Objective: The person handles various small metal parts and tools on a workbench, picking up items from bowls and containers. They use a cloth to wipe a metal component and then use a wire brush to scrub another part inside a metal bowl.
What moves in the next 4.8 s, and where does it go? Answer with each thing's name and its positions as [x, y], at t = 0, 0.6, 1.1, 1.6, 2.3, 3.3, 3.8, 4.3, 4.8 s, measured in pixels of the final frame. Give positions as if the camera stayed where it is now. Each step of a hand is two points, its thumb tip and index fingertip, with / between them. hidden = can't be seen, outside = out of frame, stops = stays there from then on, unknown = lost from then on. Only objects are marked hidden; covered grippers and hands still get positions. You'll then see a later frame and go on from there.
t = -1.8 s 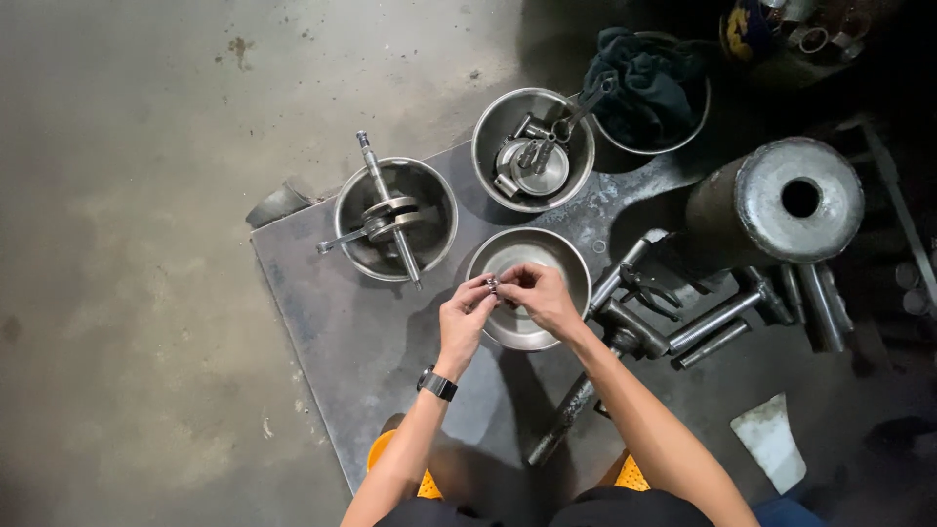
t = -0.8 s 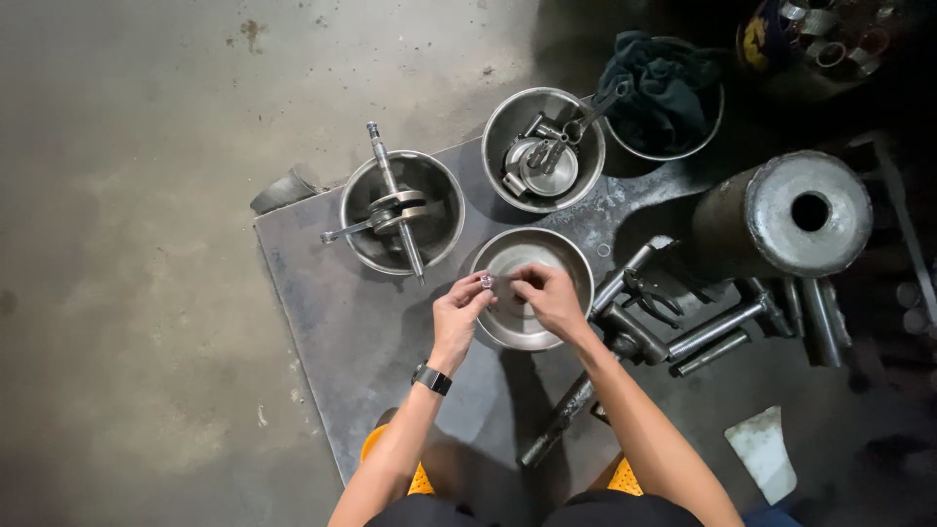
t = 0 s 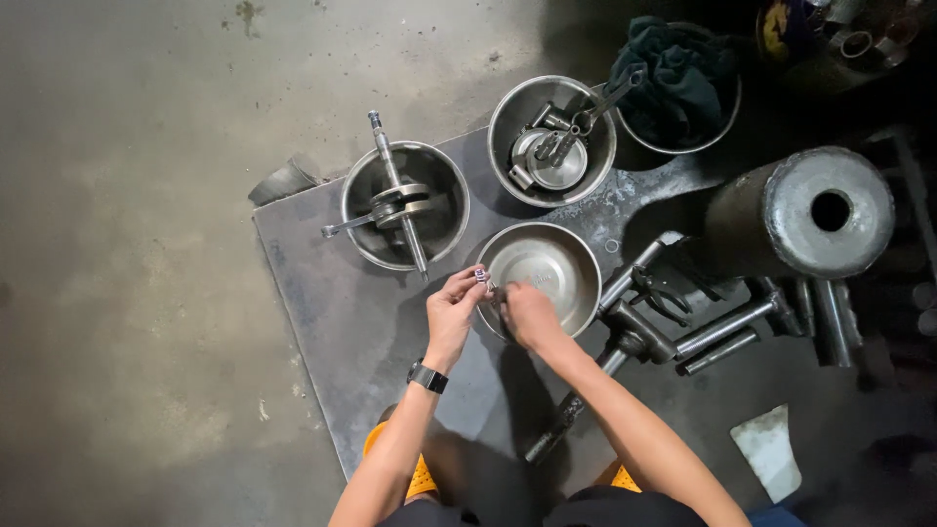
small needle bearing cage: [482, 275] [500, 281] [516, 277] [522, 276] [494, 270] [495, 266] [491, 265] [497, 264] [508, 273]
dark-handled pliers: [662, 294] [662, 294] [662, 294] [651, 275] [528, 284] [522, 281] [516, 280] [524, 281] [659, 275]
left hand: [481, 286]/[486, 276] [499, 296]/[502, 283] [513, 298]/[519, 285] [521, 291]/[525, 281] [490, 273]/[498, 267] [492, 268]/[495, 272] [487, 264]/[491, 266] [497, 261]/[500, 269] [513, 278]/[508, 281]
right hand: [502, 302]/[506, 294] [513, 284]/[510, 281] [519, 284]/[526, 283] [655, 297]/[666, 263] [538, 300]/[549, 292] [533, 295]/[546, 289] [524, 292]/[537, 286] [533, 292]/[547, 287] [659, 287]/[665, 261]

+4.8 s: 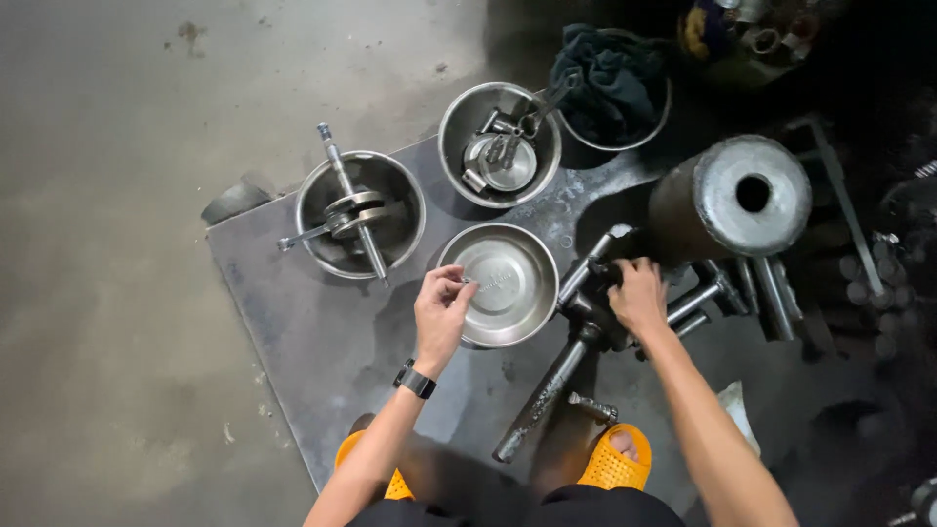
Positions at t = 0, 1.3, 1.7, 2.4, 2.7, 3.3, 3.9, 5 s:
small needle bearing cage: [464, 280] [461, 279] [465, 281] [440, 282] [450, 285] [460, 285] [437, 279] [472, 281]
left hand: [469, 284]/[465, 288] [457, 289]/[465, 279] [460, 293]/[470, 282] [436, 293]/[442, 281] [446, 294]/[453, 282] [458, 300]/[465, 287] [436, 289]/[442, 277] [467, 291]/[475, 280]
right hand: [611, 284]/[615, 259] [476, 283]/[474, 280] [474, 284]/[476, 280] [464, 305]/[472, 299] [483, 281]/[490, 279] [467, 291]/[468, 287] [466, 300]/[474, 290] [617, 292]/[622, 267]

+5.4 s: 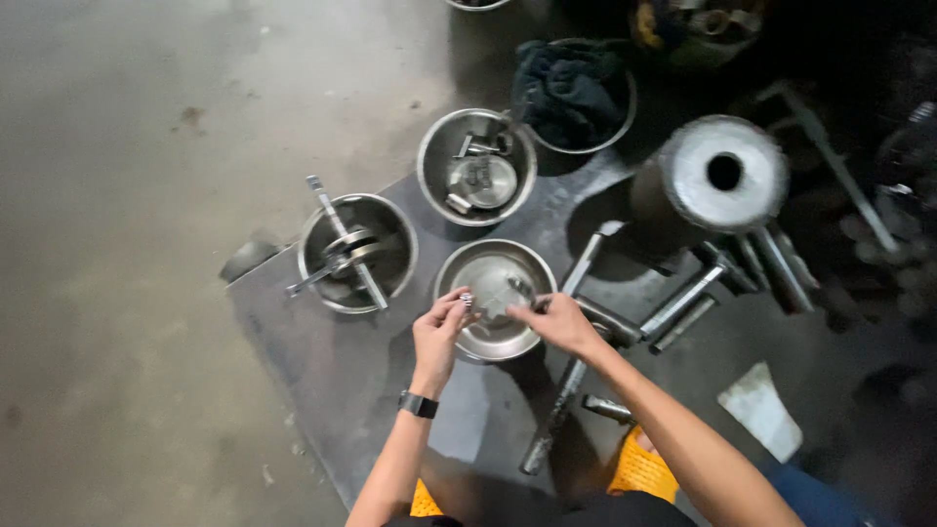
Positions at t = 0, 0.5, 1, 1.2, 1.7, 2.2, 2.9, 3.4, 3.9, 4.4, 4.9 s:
small needle bearing cage: [467, 300] [452, 301] [453, 300] [450, 297] [448, 293] hidden hidden hidden hidden hidden hidden
dark-handled pliers: [527, 296] [478, 306] [484, 308] [480, 305] [477, 303] [601, 256] [639, 289] stops
shallow steel pan: [496, 300] [496, 300] [496, 300] [496, 300] [496, 300] [491, 297] [488, 272] [566, 290] [538, 223] [529, 237] [590, 199]
left hand: [455, 302]/[467, 299] [448, 304]/[455, 300] [450, 303]/[455, 304] [447, 302]/[453, 302] [445, 299]/[449, 300] [446, 316]/[446, 326] [441, 319]/[445, 328] [464, 293]/[470, 250] [493, 249]/[494, 248] [489, 264]/[491, 267] [547, 224]/[553, 193]
right hand: [518, 308]/[524, 317] [490, 321]/[499, 303] [496, 320]/[506, 310] [491, 317]/[500, 306] [491, 315]/[500, 308] [603, 279]/[610, 258] [560, 304]/[545, 306] [551, 258]/[528, 261] [919, 188]/[902, 193] [905, 275]/[892, 265] [911, 249]/[887, 250]

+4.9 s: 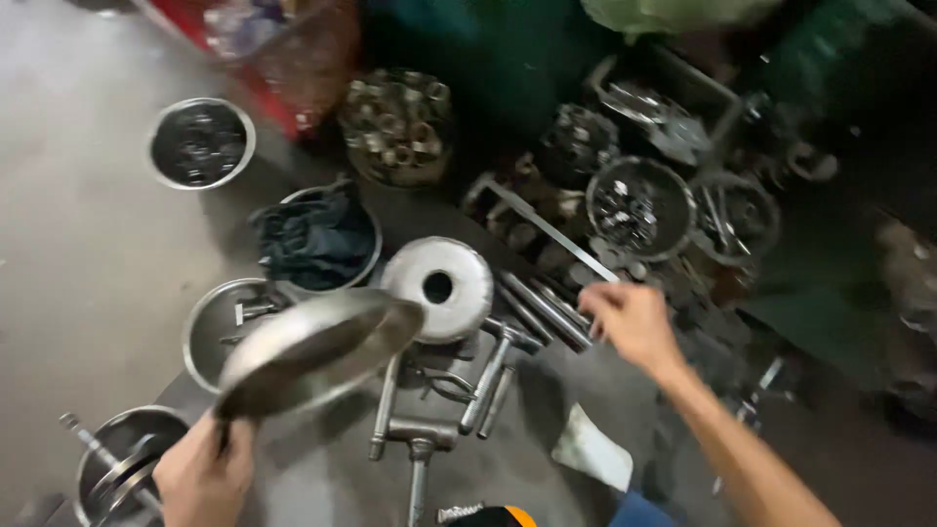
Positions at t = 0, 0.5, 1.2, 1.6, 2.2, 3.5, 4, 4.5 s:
shallow steel pan: [319, 354] [403, 269] [411, 117] [405, 123] [382, 122] stops
short shiny steel pin: [242, 372] [242, 372] [242, 372] [242, 372] [250, 372] [386, 417] [373, 412] [363, 407]
left hand: [251, 421]/[240, 394] [285, 296]/[278, 248] [305, 411]/[308, 407] [289, 398]/[305, 401] [227, 378]/[210, 371] [374, 421]/[392, 394] [371, 424]/[379, 391] [347, 425]/[355, 392]
right hand: [585, 300]/[578, 301] [503, 261]/[485, 269] [455, 152]/[449, 145] [460, 154]/[459, 149] [463, 180]/[457, 176] [607, 262]/[623, 265] [635, 302]/[648, 304] [622, 297]/[636, 293]

